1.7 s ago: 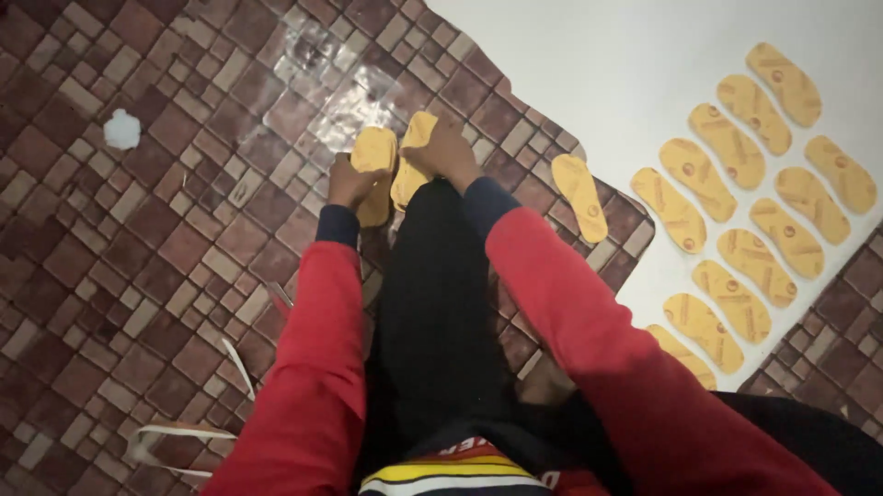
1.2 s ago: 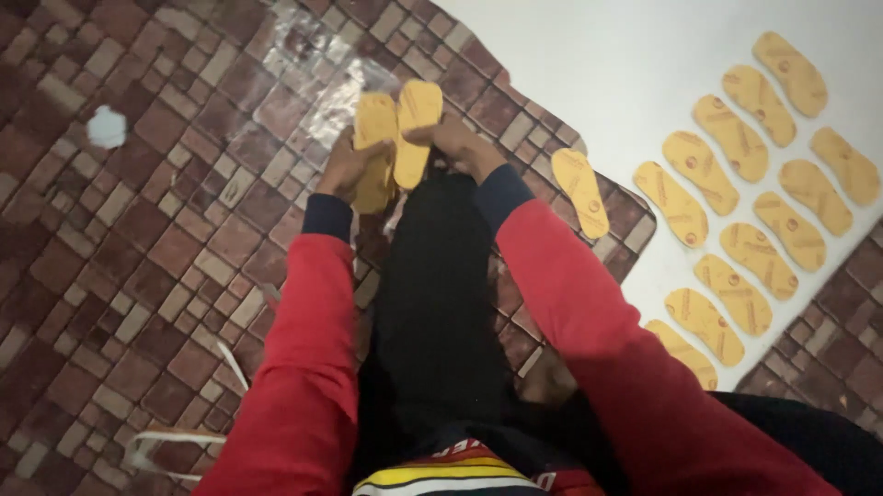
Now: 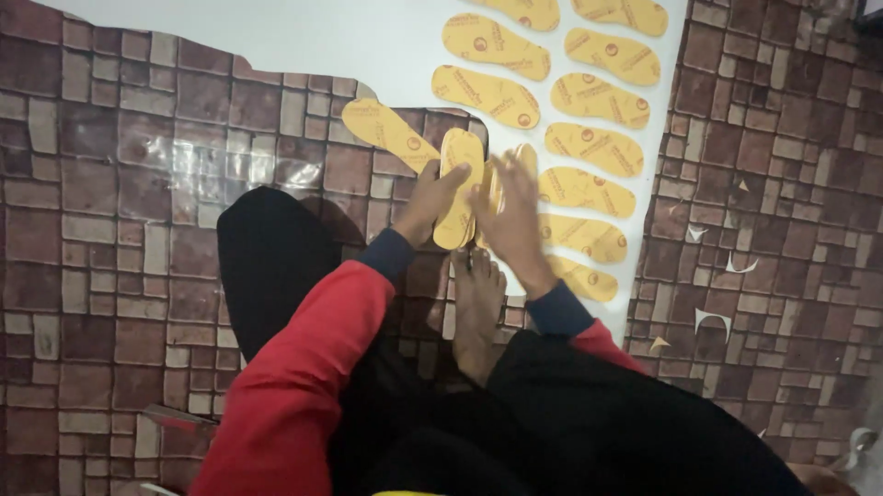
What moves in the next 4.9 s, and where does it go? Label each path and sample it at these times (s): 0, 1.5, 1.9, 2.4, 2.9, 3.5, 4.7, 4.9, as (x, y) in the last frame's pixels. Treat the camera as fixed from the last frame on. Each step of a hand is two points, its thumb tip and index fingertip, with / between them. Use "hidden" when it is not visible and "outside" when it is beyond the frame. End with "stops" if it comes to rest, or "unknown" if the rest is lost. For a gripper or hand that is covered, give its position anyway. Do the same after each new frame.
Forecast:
yellow printed insole: hidden hidden hidden hidden hidden (433, 174) (415, 98) (384, 61)
stack of yellow insoles: (458, 189) (454, 165) (449, 159) (454, 157) (458, 162) (432, 243) stops
left hand: (477, 165)/(464, 169) (436, 148)/(436, 129) (430, 137)/(435, 120) (426, 146)/(425, 131) (450, 152)/(444, 125) (424, 163)/(438, 160) (373, 113)/(358, 89) (335, 76)/(326, 43)
right hand: (469, 187)/(492, 157) (486, 173)/(493, 130) (467, 157)/(490, 130) (455, 163)/(483, 130) (457, 172)/(486, 134) (418, 219)/(429, 185) (462, 99)/(472, 81) (418, 90)/(431, 57)

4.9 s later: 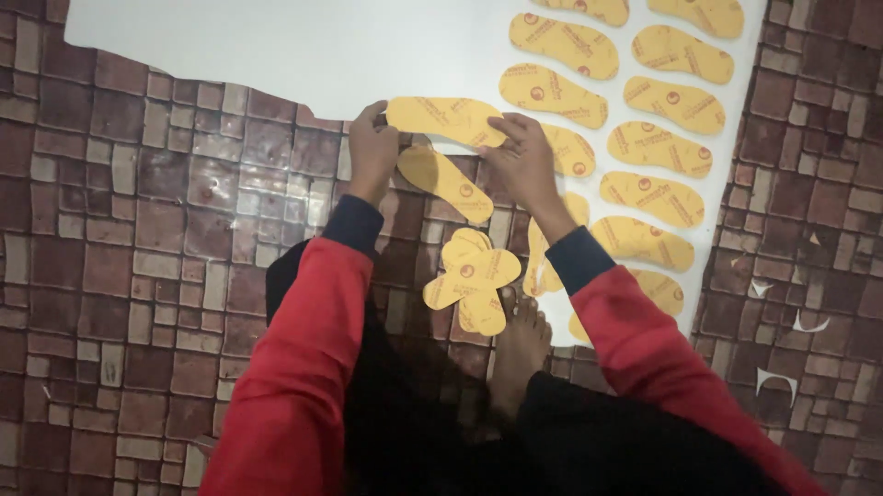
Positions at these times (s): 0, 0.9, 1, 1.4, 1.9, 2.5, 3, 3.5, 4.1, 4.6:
yellow printed insole: (446, 120) (429, 105) stops
left hand: (396, 134)/(389, 102) (385, 104)/(372, 87) (384, 105)/(372, 87) stops
right hand: (477, 149)/(492, 118) (467, 141)/(471, 107) (466, 140)/(470, 114) (466, 139)/(469, 114) (465, 139)/(469, 113) (466, 136)/(468, 112) (465, 137)/(468, 114) (465, 135)/(488, 82) (465, 137)/(466, 121) (465, 134)/(465, 120)

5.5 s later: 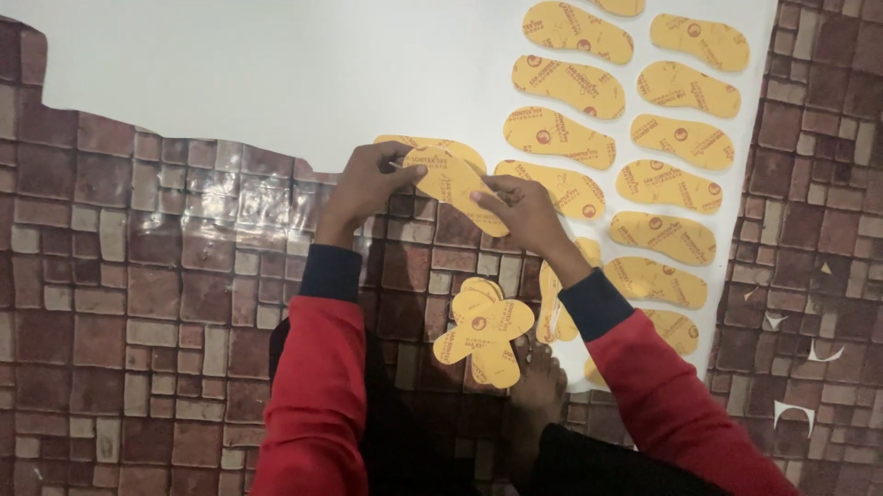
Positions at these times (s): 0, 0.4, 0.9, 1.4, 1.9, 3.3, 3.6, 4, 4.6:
yellow printed insole: (455, 186) (448, 136) (443, 106) (440, 105) (438, 106) stops
left hand: (441, 170)/(428, 153) (407, 130)/(389, 107) (394, 104)/(387, 86) (389, 104)/(384, 90) (390, 106)/(379, 88) (389, 104)/(380, 88) (390, 105)/(381, 89) (393, 111)/(382, 86) (470, 302)/(454, 281)
right hand: (473, 196)/(481, 178) (491, 178)/(506, 128) (484, 134)/(518, 75) (483, 132)/(488, 114) (484, 132)/(485, 115) (484, 133)/(486, 115) (486, 133)/(487, 115) (493, 140)/(489, 125) (474, 346)/(477, 283)

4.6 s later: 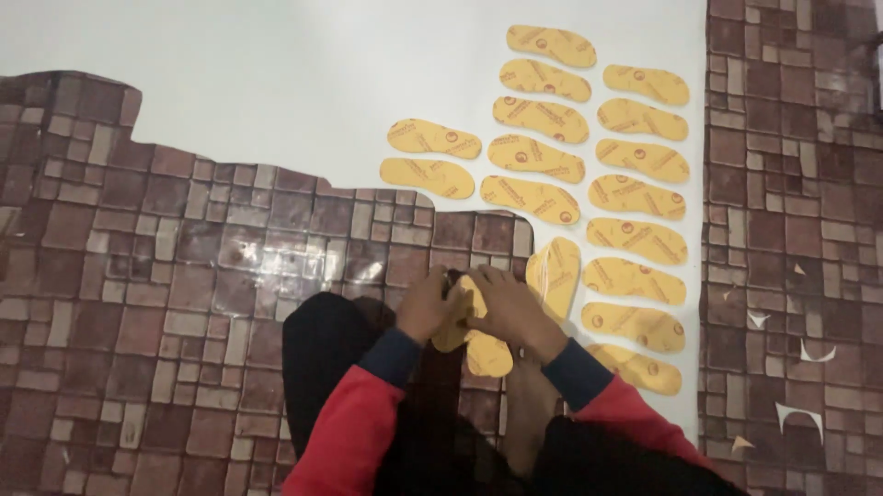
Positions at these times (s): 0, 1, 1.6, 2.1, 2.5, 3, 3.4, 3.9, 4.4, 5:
stack of yellow insoles: (483, 338) (483, 338) (483, 338) (483, 338) (483, 338) (483, 338) (483, 338) (483, 338) (482, 320) (468, 269)
stack of yellow insoles: (553, 280) (553, 280) (553, 280) (549, 290) (554, 288) (513, 279) (508, 274) (523, 266) (542, 280) (542, 280)
yellow printed insole: (462, 314) (487, 254) (468, 306) (469, 319) (478, 316) (478, 354) (478, 354) (478, 354) (479, 329) hidden
left hand: (461, 289)/(448, 275) (445, 254)/(441, 240) (490, 312)/(476, 300) (484, 315)/(445, 314) (475, 306)/(457, 288) (494, 276)/(480, 243) (504, 274)/(483, 235) (467, 258)/(466, 243) (476, 306)/(459, 293) (458, 249)/(461, 250)
right hand: (464, 325)/(467, 272) (535, 233)/(529, 218) (480, 306)/(481, 280) (525, 296)/(566, 244) (530, 292)/(564, 244) (489, 299)/(514, 232) (498, 293)/(521, 230) (511, 293)/(528, 238) (473, 333)/(489, 294) (479, 285)/(482, 252)

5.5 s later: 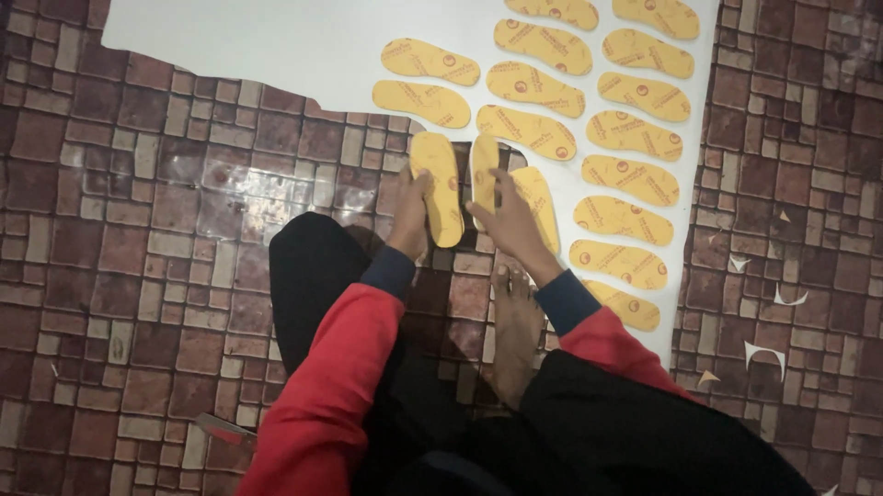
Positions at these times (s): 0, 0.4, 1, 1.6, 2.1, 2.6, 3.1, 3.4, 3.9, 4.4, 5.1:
yellow printed insole: hidden hidden (441, 178) (471, 199) (466, 171) (454, 43) (443, 20) (441, 16) stops
stack of yellow insoles: (437, 190) (452, 187) (443, 189) (466, 216) (458, 211) stops
left hand: (427, 170)/(419, 158) (443, 170)/(436, 159) (431, 163)/(427, 154) (456, 179)/(458, 172) (456, 165)/(449, 171) (414, 27)/(403, 23) (399, 2)/outside outside outside outside outside
right hand: (463, 203)/(490, 170) (445, 215)/(462, 172) (457, 200)/(482, 167) (476, 180)/(487, 156) (495, 135)/(497, 126) (490, 60)/(494, 37) (473, 32)/outside (472, 32)/(478, 2) (476, 27)/(481, 1) stops

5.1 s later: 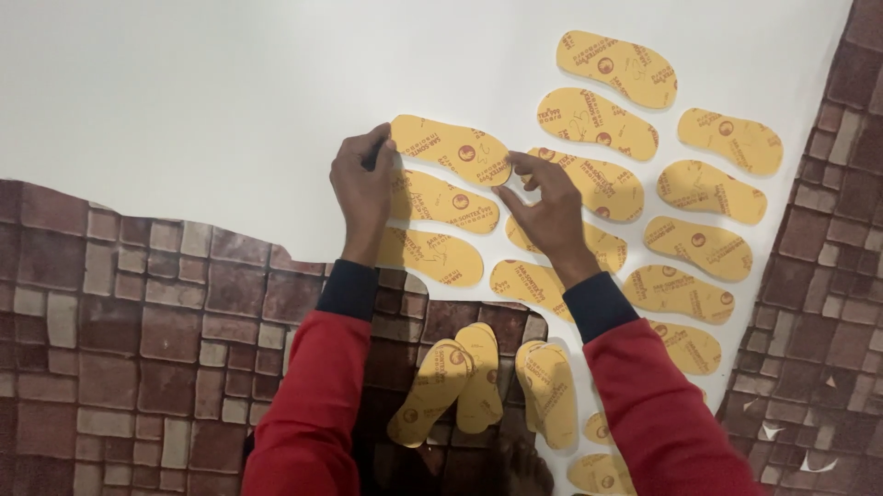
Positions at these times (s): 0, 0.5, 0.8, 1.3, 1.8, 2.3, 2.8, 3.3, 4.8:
yellow printed insole: hidden hidden hidden hidden hidden hidden (451, 411) (454, 400) (444, 371)
left hand: (390, 142)/(382, 126) (390, 142)/(382, 126) (392, 142)/(384, 126) (396, 158)/(399, 151) (456, 389)/(446, 353) (457, 401)/(450, 357) (479, 427)/(449, 365) (472, 423)/(451, 361) (380, 340)/(378, 320)
right hand: (499, 186)/(509, 162) (497, 188)/(521, 143) (497, 189)/(514, 149) (504, 208)/(492, 188) (486, 366)/(481, 338) (481, 409)/(475, 372) (476, 424)/(471, 384) (476, 406)/(478, 365) (490, 431)/(485, 392)

